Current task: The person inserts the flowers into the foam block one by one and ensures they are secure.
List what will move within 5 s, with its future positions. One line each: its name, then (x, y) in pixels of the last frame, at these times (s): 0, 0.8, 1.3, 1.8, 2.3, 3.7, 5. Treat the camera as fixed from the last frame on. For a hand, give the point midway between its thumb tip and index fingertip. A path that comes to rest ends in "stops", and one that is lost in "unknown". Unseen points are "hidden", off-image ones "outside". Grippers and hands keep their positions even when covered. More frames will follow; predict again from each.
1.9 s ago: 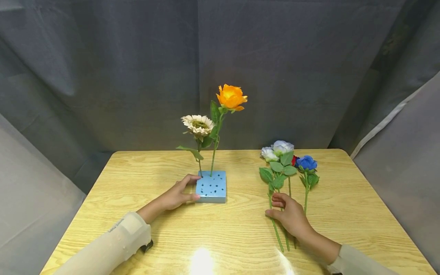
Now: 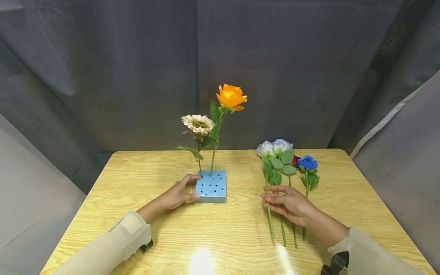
smaller white rose with leafy stem: (266, 180) (258, 170) (251, 162) (255, 142) (253, 133) (239, 127) (237, 132)
right hand: (272, 190) (263, 182) (253, 175) (245, 171) (239, 162) (230, 156) (225, 169)

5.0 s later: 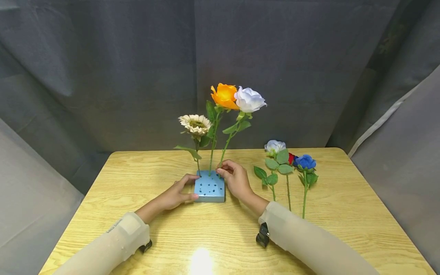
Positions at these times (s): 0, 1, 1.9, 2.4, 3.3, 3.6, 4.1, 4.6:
right hand: (223, 169) (225, 167) (243, 172) (256, 178) (274, 191) (277, 193) (278, 196) (278, 197)

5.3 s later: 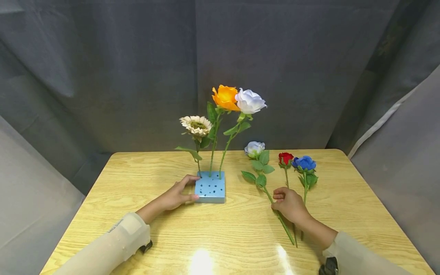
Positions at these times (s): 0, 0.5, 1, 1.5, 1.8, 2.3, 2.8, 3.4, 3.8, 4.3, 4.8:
large pale blue-white rose with leafy stem: (263, 185) (264, 183) (263, 181) (263, 175) (265, 166) (268, 155) (271, 142) (251, 132) (233, 134) (222, 136) (218, 136)
right hand: (277, 198) (275, 195) (274, 192) (271, 191) (270, 188) (267, 184) (266, 175) (249, 168) (234, 164) (222, 163) (217, 159)

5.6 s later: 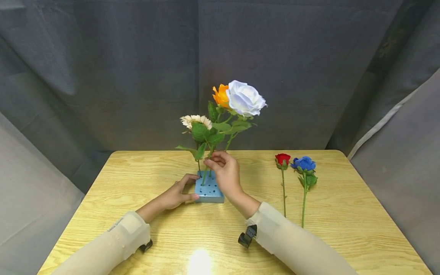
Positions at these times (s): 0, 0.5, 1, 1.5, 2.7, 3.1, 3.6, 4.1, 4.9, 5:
large pale blue-white rose with leafy stem: (216, 135) (212, 132) (212, 132) (210, 136) (207, 142) (206, 140) (204, 140) stops
right hand: (214, 158) (213, 157) (210, 159) (208, 164) (207, 175) stops

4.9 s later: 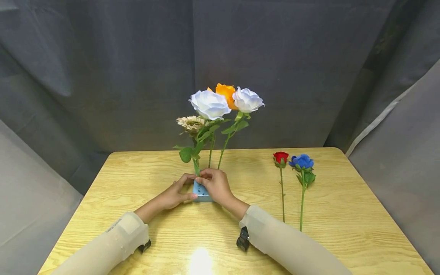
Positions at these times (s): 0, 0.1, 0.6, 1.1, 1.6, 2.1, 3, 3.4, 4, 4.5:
right hand: (203, 177) (203, 177) (208, 176) (224, 179) (246, 182) (267, 184) (285, 191) stops

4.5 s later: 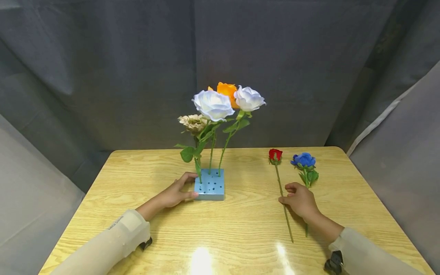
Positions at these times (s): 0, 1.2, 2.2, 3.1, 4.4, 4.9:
red rose with thin stem: (280, 186) (280, 180) (266, 162) (246, 148) (222, 144) (221, 143)
right hand: (287, 191) (282, 190) (266, 182) (241, 172) (219, 165) (218, 167)

